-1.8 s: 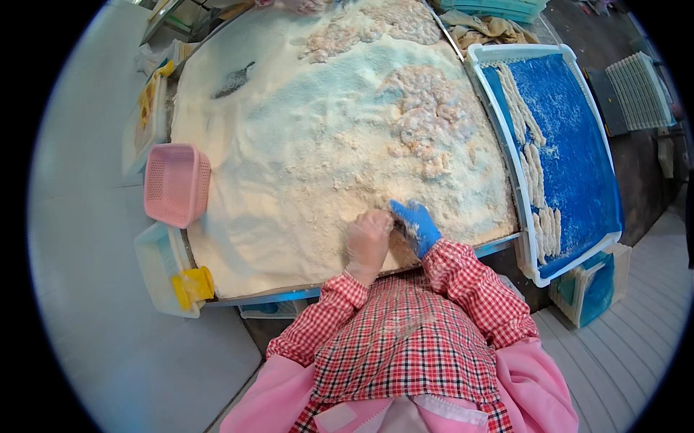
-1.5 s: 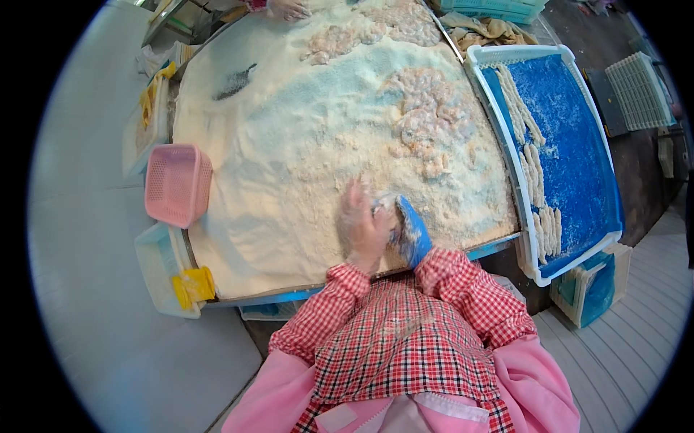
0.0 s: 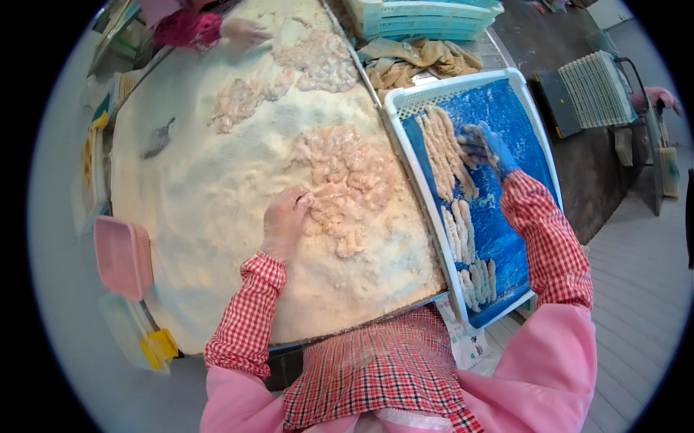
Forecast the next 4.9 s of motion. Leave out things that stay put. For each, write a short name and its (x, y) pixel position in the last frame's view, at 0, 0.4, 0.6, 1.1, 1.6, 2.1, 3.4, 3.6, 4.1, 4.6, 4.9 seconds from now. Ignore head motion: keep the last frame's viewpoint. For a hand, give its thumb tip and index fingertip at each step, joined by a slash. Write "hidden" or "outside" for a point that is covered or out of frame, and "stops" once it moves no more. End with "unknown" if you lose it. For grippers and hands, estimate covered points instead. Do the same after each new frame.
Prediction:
breaded chicken strip: (471, 152) (458, 132) (458, 132) (458, 132) (458, 132) hidden hidden hidden hidden hidden hidden
breaded chicken strip: (314, 199) (294, 253) (299, 238) (264, 259) (320, 281) (341, 289) (476, 226) stops
breaded chicken strip: hidden hidden hidden hidden hidden hidden (304, 274) (292, 265) (286, 261) (324, 292) (384, 286)
left hand: (311, 200)/(307, 195) (284, 272)/(276, 262) (300, 263)/(287, 244) (274, 259)/(271, 248) (312, 277)/(305, 262) (335, 276)/(329, 249) (295, 286)/(290, 281) (303, 281)/(290, 267) (292, 267)/(287, 254) (317, 293)/(312, 277) (343, 299)/(329, 271)
right hand: (480, 122)/(467, 128) (468, 176)/(462, 163) (371, 236)/(368, 211) (312, 292)/(301, 276) (330, 267)/(326, 263) (342, 265)/(326, 252) (486, 234)/(492, 221) (415, 250)/(414, 229) (337, 310)/(327, 297) (329, 267)/(321, 269) (329, 288)/(323, 261)

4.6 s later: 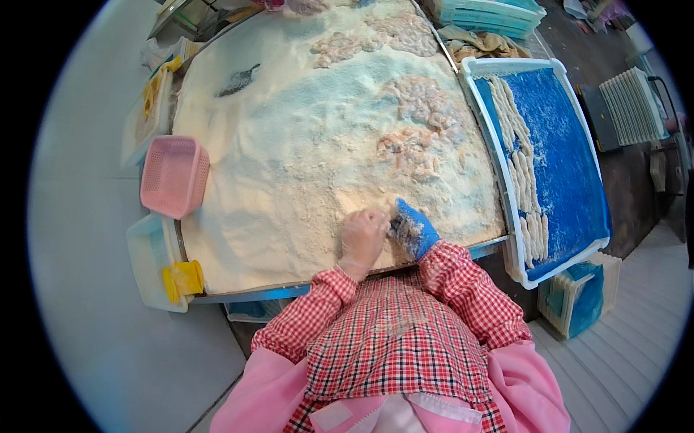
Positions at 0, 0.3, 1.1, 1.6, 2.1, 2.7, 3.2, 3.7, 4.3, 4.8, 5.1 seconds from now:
breaded chicken strip: (391, 223) (449, 224) (547, 227) stops
breaded chicken strip: hidden hidden hidden (351, 187) (351, 187) (349, 190) (312, 195) (329, 195) (351, 196) (359, 199) (377, 219)
left hand: (381, 230)/(379, 212) (412, 226)/(405, 194) (376, 144)/(378, 131) (332, 177)/(331, 165) (340, 206)/(337, 192) (339, 194)/(333, 191) (315, 200)/(307, 190) (275, 199)/(274, 182) (343, 202)/(336, 188) (355, 209)/(354, 197) (372, 223)/(368, 202)
right hand: (397, 205)/(388, 207) (400, 213)/(396, 190) (572, 220)/(557, 217) (488, 206)/(491, 189) (404, 209)/(399, 196) (399, 222)/(396, 205) (380, 198)/(372, 186) (390, 247)/(385, 240) (379, 227)/(374, 201) (381, 220)/(377, 212) (388, 200)/(378, 200)

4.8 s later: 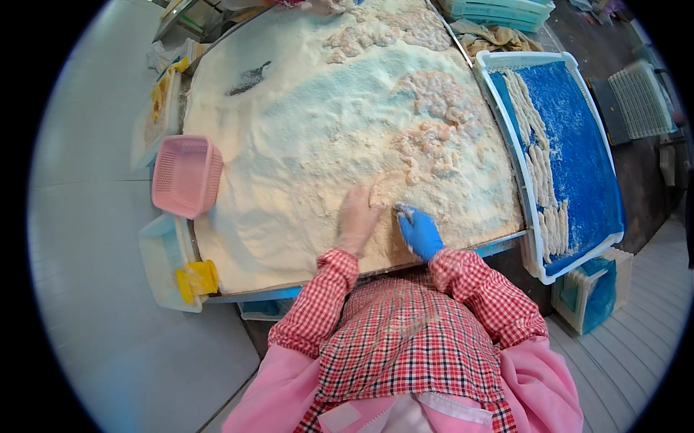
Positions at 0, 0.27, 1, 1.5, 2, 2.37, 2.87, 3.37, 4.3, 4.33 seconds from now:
breaded chicken strip: (378, 195) (397, 215) (566, 227) (571, 221) (571, 221) (571, 221) (571, 221) (571, 221) hidden hidden
breaded chicken strip: hidden hidden hidden (403, 147) (371, 190) (365, 199) hidden hidden (580, 233) (580, 231)
left hand: (374, 206)/(372, 193) (392, 219)/(388, 198) (397, 194)/(392, 171) (401, 150)/(401, 143) (360, 193)/(358, 177) (360, 212)/(358, 195) (366, 224)/(368, 209) (401, 200)/(393, 176) (398, 150)/(394, 135) (400, 146)/(396, 134)
right hand: (400, 216)/(396, 208) (407, 196)/(397, 196) (564, 213)/(557, 214) (581, 228)/(578, 224) (463, 187)/(459, 162) (408, 216)/(401, 204) (401, 180)/(392, 180) (400, 199)/(394, 183) (594, 214)/(582, 213) (595, 214)/(581, 211)

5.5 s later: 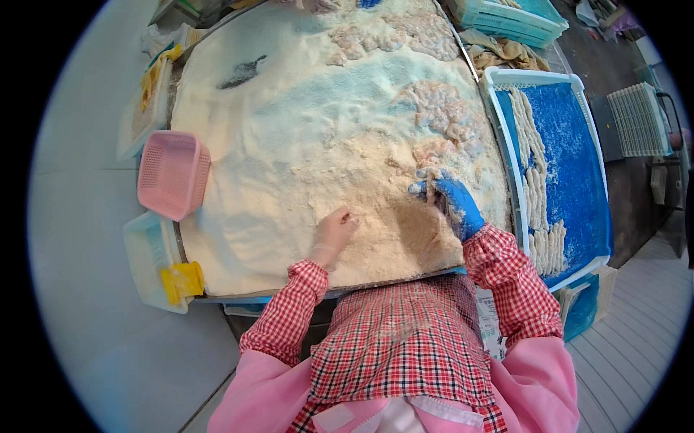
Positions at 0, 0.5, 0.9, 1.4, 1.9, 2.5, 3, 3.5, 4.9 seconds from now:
breaded chicken strip: (429, 188) (413, 207) (430, 221) (448, 238) (553, 199) (550, 198) (548, 196) (548, 196) hidden
breaded chicken strip: hidden hidden hidden hidden (421, 151) (369, 186) (331, 193) (337, 215) (381, 243)
left hand: (357, 219)/(356, 212) (396, 223)/(394, 207) (418, 229)/(413, 192) (416, 229)/(419, 199) (415, 153)/(406, 141) (359, 203)/(356, 188) (324, 194)/(325, 188) (346, 231)/(336, 208) (376, 226)/(367, 204)
right hand: (434, 177)/(422, 173) (431, 186)/(402, 178) (406, 219)/(399, 198) (453, 208)/(433, 202) (569, 181)/(554, 178) (520, 188)/(525, 170) (400, 208)/(390, 186) (399, 233)/(393, 218) (379, 208)/(367, 199)

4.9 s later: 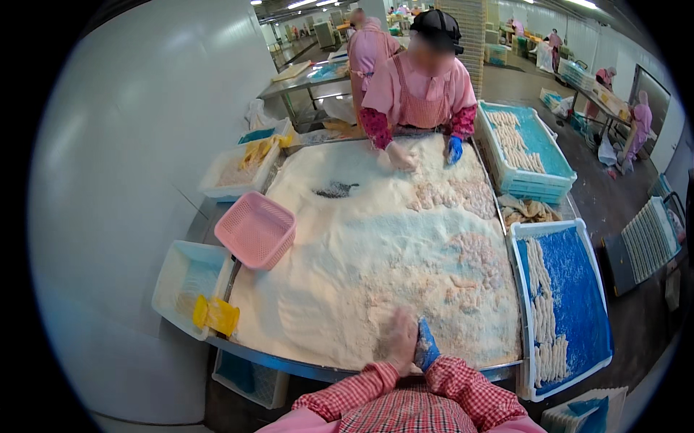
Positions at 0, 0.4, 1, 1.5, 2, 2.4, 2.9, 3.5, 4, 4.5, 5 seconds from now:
breaded chicken strip: (418, 339) (486, 331) (564, 311) (555, 308) (555, 308) (555, 308) hidden hidden hidden hidden hidden
breaded chicken strip: hidden hidden hidden (444, 291) (405, 307) (409, 335) (447, 340) (577, 357) (568, 354) stops
breaded chicken strip: hidden hidden hidden hidden hidden hidden hidden hidden (437, 298) (383, 305) (371, 305)
left hand: (415, 328)/(413, 311) (441, 336)/(443, 316) (413, 320)/(411, 301) (440, 295)/(444, 290) (391, 319)/(394, 307) (401, 337)/(400, 328) (439, 340)/(442, 318) (440, 303)/(433, 289) (432, 299)/(426, 295) (385, 307)/(381, 297) (370, 317)/(369, 305)
right hand: (417, 320)/(409, 313) (439, 334)/(435, 317) (568, 298)/(560, 304) (563, 311)/(562, 312) (440, 316)/(433, 300) (421, 333)/(415, 332) (454, 340)/(447, 324) (587, 346)/(576, 348) (578, 360)/(576, 362) (507, 325)/(510, 310) (445, 316)/(436, 303)

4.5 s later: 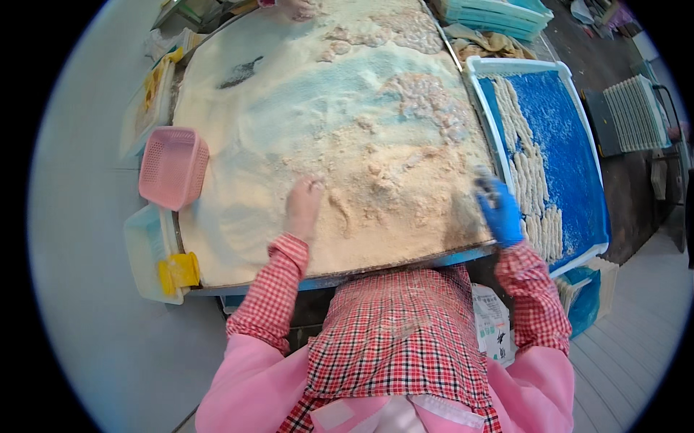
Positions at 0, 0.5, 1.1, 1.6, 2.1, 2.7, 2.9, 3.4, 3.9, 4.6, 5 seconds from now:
breaded chicken strip: (322, 187) (305, 194) (341, 209) (416, 214) (424, 195) (430, 198) (434, 201) (442, 207) (453, 207) (563, 228) (563, 228)
left hand: (324, 190)/(317, 179) (309, 209)/(305, 194) (343, 230)/(337, 220) (370, 185)/(369, 175) (386, 167)/(386, 158) (421, 194)/(423, 174) (452, 209)/(457, 184) (444, 193)/(449, 163) (454, 197)/(458, 167) (430, 169)/(427, 150) (385, 161)/(382, 150)
right hand: (480, 193)/(483, 172) (397, 187)/(381, 173) (389, 214)/(379, 204) (427, 199)/(411, 191) (449, 179)/(422, 168) (447, 186)/(430, 176) (445, 203)/(447, 177) (466, 197)/(447, 187) (463, 193)/(444, 178) (578, 229)/(574, 223) (507, 189)/(512, 169)

